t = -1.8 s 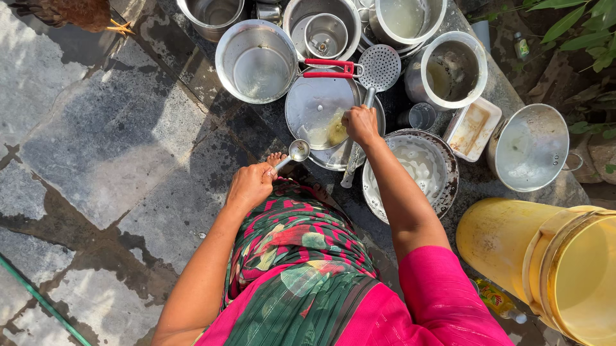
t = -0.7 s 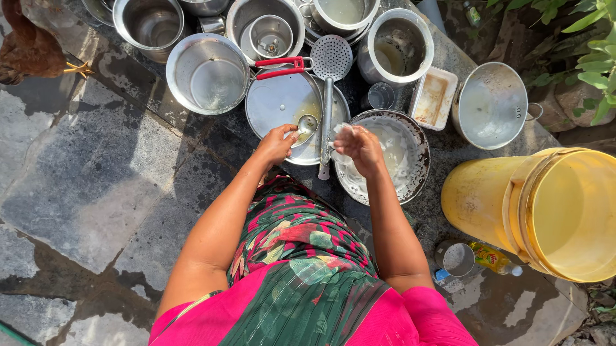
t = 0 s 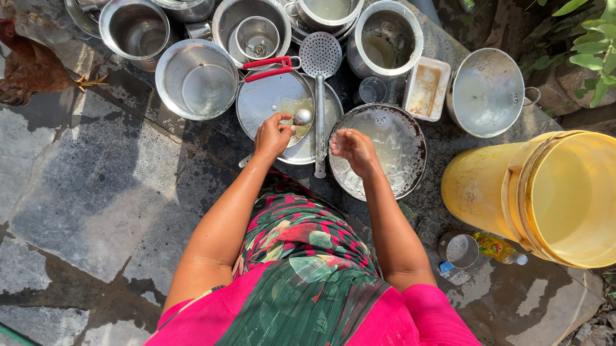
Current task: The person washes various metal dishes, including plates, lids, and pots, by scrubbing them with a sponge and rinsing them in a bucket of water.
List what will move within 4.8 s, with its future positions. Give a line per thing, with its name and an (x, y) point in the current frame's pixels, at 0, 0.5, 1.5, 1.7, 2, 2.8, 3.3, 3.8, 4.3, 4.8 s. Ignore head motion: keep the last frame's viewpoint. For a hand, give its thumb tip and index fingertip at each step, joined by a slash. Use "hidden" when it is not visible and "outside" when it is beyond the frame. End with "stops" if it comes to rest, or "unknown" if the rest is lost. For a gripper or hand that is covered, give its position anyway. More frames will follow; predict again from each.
small steel ladle: (287, 128) (282, 128) (285, 144) (280, 147) (292, 157) (302, 161) stops
steel lid with cream knob: (274, 108) (274, 108) (274, 108) (274, 108) (274, 108) (270, 116) (279, 124) (299, 108) (305, 96) (293, 78)
left hand: (292, 129)/(288, 118) (289, 133)/(286, 126) (290, 140)/(297, 137) (280, 148)/(283, 141) (291, 162)/(294, 157) (244, 130)/(233, 128) (240, 145)/(250, 140) (257, 138)/(267, 140) (268, 132)/(288, 139) (270, 116)/(283, 122)
right hand: (347, 133)/(339, 133) (378, 146)/(386, 140) (305, 151)/(291, 134) (320, 148)/(322, 135) (334, 165)/(336, 152) (373, 200)/(376, 192) (397, 220)/(412, 219) (386, 219)/(399, 215) (386, 187)/(390, 181) (335, 134)/(324, 128)

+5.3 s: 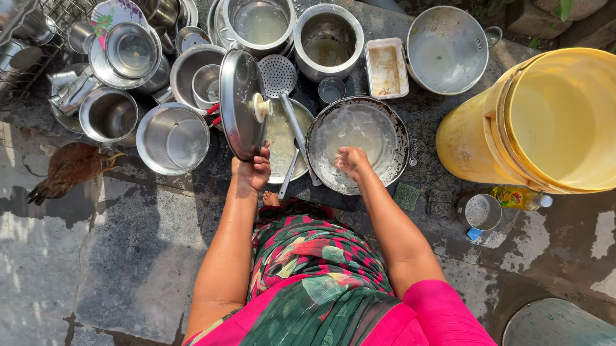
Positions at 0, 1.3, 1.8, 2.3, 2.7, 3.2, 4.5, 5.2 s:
steel lid with cream knob: (244, 105) (260, 104) (271, 111) (296, 125) (350, 148) (350, 159) (335, 156) (343, 167)
green scrub pad: (406, 196) (406, 196) (395, 188) (424, 178) (339, 175) (322, 175) (349, 143) (337, 122)
left hand: (251, 145)/(267, 144) (250, 147)/(260, 141) (223, 133)/(212, 109) (242, 132)/(233, 112) (299, 142)/(297, 122) (304, 143)/(303, 126) (289, 149)/(286, 131) (295, 155)/(293, 137)
right hand: (343, 145)/(338, 148) (347, 172)/(350, 161) (388, 196)/(404, 187) (420, 181)/(428, 172) (346, 188)/(335, 168) (324, 195)/(318, 182) (342, 155)/(347, 135) (335, 138)/(336, 121)

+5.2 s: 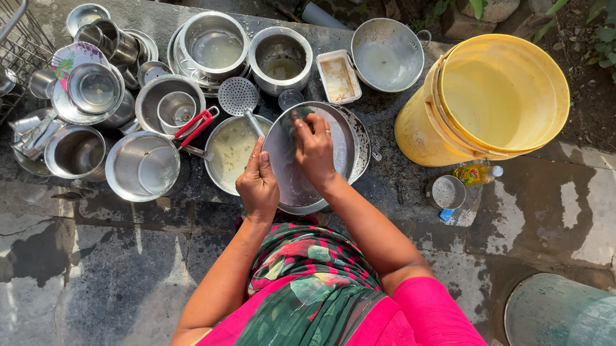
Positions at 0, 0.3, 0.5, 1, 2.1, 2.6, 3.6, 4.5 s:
steel lid with cream knob: (308, 158) (294, 146) (281, 149) (303, 168) (280, 147) (268, 107) (279, 157) (282, 155)
green scrub pad: (297, 119) (267, 164) (303, 166) (293, 122) (299, 111) (273, 158) (290, 122) (260, 139)
left hand: (264, 153)/(260, 138) (250, 147)/(246, 132) (239, 146)/(234, 131) (268, 160)/(274, 138) (247, 151)/(249, 133) (228, 146)/(215, 138) (283, 165)/(273, 159) (252, 166)/(261, 158)
right hand: (300, 135)/(297, 120) (275, 183)/(266, 173) (309, 176)/(302, 168) (304, 127)/(296, 119) (309, 122)/(309, 112) (277, 151)/(276, 150) (306, 136)/(288, 117) (284, 144)/(268, 119)

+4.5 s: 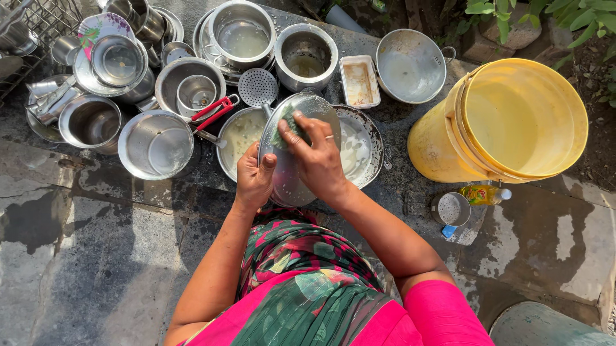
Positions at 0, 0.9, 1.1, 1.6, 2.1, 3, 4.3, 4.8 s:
steel lid with cream knob: (299, 149) (271, 137) (275, 140) (277, 141) (289, 154) (252, 118) (252, 125) (253, 129)
green scrub pad: (286, 130) (288, 172) (316, 133) (312, 110) (303, 100) (300, 134) (264, 179) (307, 154)
left hand: (270, 156)/(278, 150) (243, 145)/(243, 139) (244, 148)/(247, 142) (245, 149)/(249, 149) (259, 155)/(262, 149) (205, 135)/(210, 132) (215, 139)/(220, 135) (204, 154)/(211, 142)
right hand: (304, 139)/(293, 111) (296, 179)/(282, 166) (315, 147)/(317, 126) (313, 128)/(312, 107) (315, 111)/(309, 86) (302, 149)/(300, 130) (275, 192)/(261, 184) (304, 163)/(308, 147)

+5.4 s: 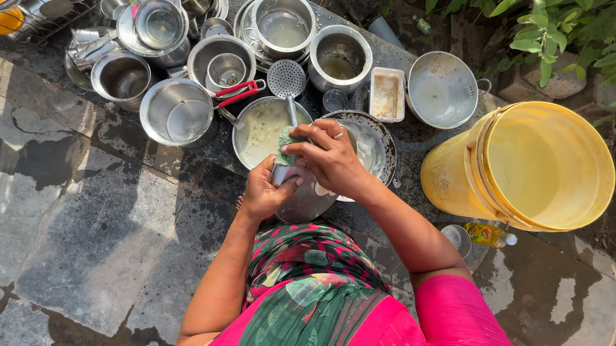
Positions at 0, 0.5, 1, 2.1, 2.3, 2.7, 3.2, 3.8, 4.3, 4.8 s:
small steel ladle: (278, 175) (278, 175) (278, 175) (278, 175) (278, 175) (278, 175) (281, 159) (268, 152) (264, 151) (258, 139)
steel lid with cream knob: (306, 187) (300, 131) (316, 139) (317, 135) (330, 146) (350, 156) (340, 156) stops
green scrub pad: (288, 146) (313, 167) (313, 154) (318, 181) (335, 183) (402, 205) (398, 211) (394, 210) (403, 220) (395, 218)
left hand: (300, 179)/(297, 163) (271, 143)/(270, 139) (292, 151)/(291, 150) (300, 141)/(298, 138) (329, 161)/(317, 161) (346, 193)/(346, 183) (275, 178)/(277, 156) (265, 167)/(257, 155) (283, 140)/(271, 137) (267, 134)/(262, 138)
right hand: (304, 162)/(289, 149) (313, 178)/(315, 164) (312, 170)/(316, 153) (320, 196)/(317, 187) (338, 194)/(337, 184) (404, 212)/(408, 204) (401, 219)/(404, 211) (397, 218)/(401, 210) (405, 228)/(409, 221) (397, 227)/(402, 220)

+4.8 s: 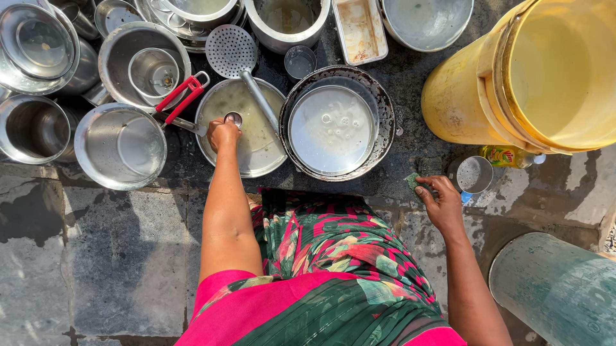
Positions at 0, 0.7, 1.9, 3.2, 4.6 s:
small steel ladle: (230, 130) (232, 145) (201, 138) (432, 175) (408, 171)
green scrub pad: (411, 180) (408, 180) (463, 165) hidden (422, 172)
left hand: (237, 118)/(233, 124) (245, 126)/(235, 130) (206, 137)/(200, 139) (408, 179)/(407, 176) (381, 149)/(390, 145)
right hand: (416, 190)/(419, 179) (412, 189)/(415, 179) (467, 169)/(468, 161) (436, 171)/(432, 161) (409, 185)/(418, 170)

